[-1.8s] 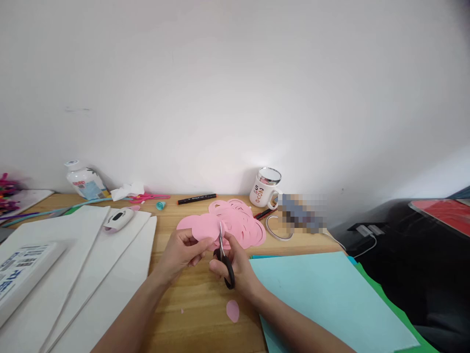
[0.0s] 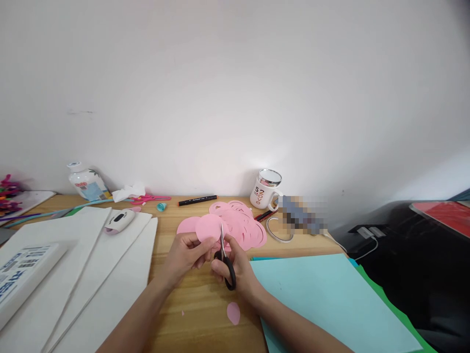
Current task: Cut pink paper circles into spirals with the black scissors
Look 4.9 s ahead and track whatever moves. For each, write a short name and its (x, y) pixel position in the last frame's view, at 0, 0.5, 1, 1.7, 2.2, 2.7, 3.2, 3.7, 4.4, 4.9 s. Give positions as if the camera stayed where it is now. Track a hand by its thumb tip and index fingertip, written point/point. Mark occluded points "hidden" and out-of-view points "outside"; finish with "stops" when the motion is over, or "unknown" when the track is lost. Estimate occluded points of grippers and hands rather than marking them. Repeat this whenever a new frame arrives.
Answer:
right hand: (209, 262)/(216, 241) (207, 265)/(214, 243) (209, 263)/(216, 239) (208, 267)/(215, 242) (209, 265)/(216, 244) (208, 262)/(215, 241) (203, 269)/(212, 260) (207, 272)/(216, 256) (206, 266)/(215, 254) (204, 271)/(211, 258)

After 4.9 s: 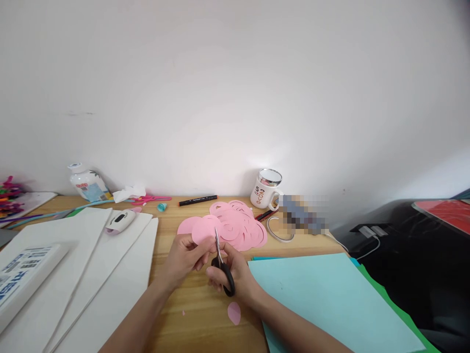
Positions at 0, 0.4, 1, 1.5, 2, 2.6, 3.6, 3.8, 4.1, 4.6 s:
right hand: (205, 271)/(211, 258) (207, 270)/(214, 254) (207, 267)/(212, 250) (203, 275)/(211, 253) (206, 270)/(215, 251) (206, 266)/(213, 248) (207, 269)/(215, 251) (207, 268)/(213, 249) (206, 268)/(212, 248) (204, 273)/(210, 251)

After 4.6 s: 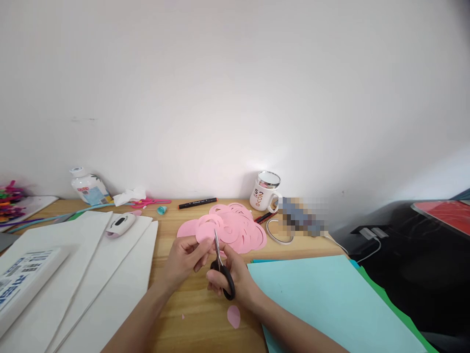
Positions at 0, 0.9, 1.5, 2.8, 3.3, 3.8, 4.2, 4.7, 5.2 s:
left hand: (213, 239)/(208, 259) (211, 242)/(204, 261) (216, 248)/(205, 260) (206, 235)/(204, 255) (217, 245)/(206, 268) (209, 239)/(203, 259) (210, 239)/(202, 255) (212, 242)/(199, 264) (203, 235)/(198, 252)

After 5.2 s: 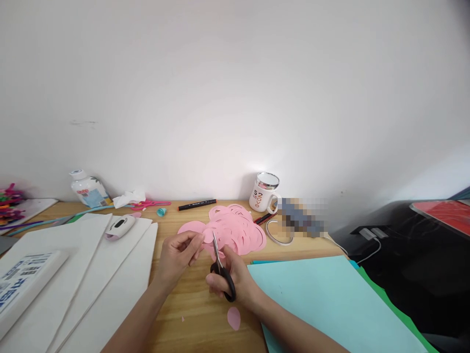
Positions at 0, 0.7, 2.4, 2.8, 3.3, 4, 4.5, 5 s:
black-handled scissors: (220, 269) (222, 266) hidden (225, 253) (224, 252) (235, 253) (213, 303) (231, 239)
pink paper circle (spiral-cut): (209, 237) (213, 244) hidden (207, 271) (211, 270) (216, 244) (240, 230) (240, 230)
left hand: (203, 237)/(198, 254) (209, 241)/(195, 263) (195, 249)/(194, 247) (194, 248)/(195, 247) (192, 245)/(192, 251) (192, 242)/(190, 247) (194, 234)/(187, 242) (192, 234)/(186, 244)

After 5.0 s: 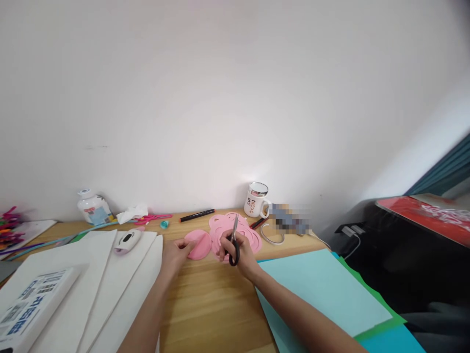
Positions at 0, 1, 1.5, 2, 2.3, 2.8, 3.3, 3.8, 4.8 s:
black-handled scissors: (234, 240) (234, 248) (223, 266) (224, 263) (225, 261) stops
pink paper circle: (197, 244) (198, 233) (200, 235) (202, 238) (203, 238) stops
left hand: (197, 242)/(192, 252) (211, 237)/(210, 258) (214, 237)/(209, 258) (217, 243)/(216, 248) (218, 244)/(217, 251) (219, 244)/(219, 258) (221, 246)/(219, 261) (219, 243)/(218, 257) (217, 243)/(216, 256)
right hand: (220, 241)/(222, 246) (219, 253)/(221, 244) (212, 285)/(214, 265) (213, 273)/(218, 260) (213, 270)/(219, 259) (213, 272)/(220, 261) (213, 273)/(221, 260) (212, 270)/(220, 262) (214, 267)/(220, 260)

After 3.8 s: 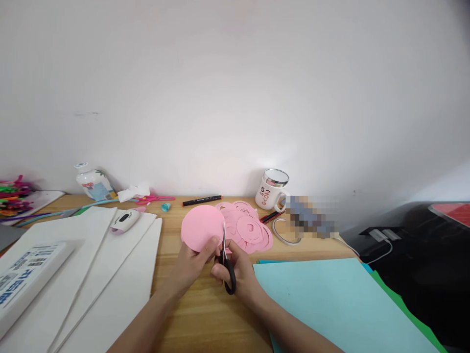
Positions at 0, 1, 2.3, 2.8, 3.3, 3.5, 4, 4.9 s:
left hand: (219, 238)/(216, 253) (216, 237)/(214, 251) (218, 241)/(215, 237) (215, 240)/(205, 251) (218, 244)/(208, 251) (216, 245)/(207, 248) (213, 237)/(202, 260) (216, 240)/(200, 261)

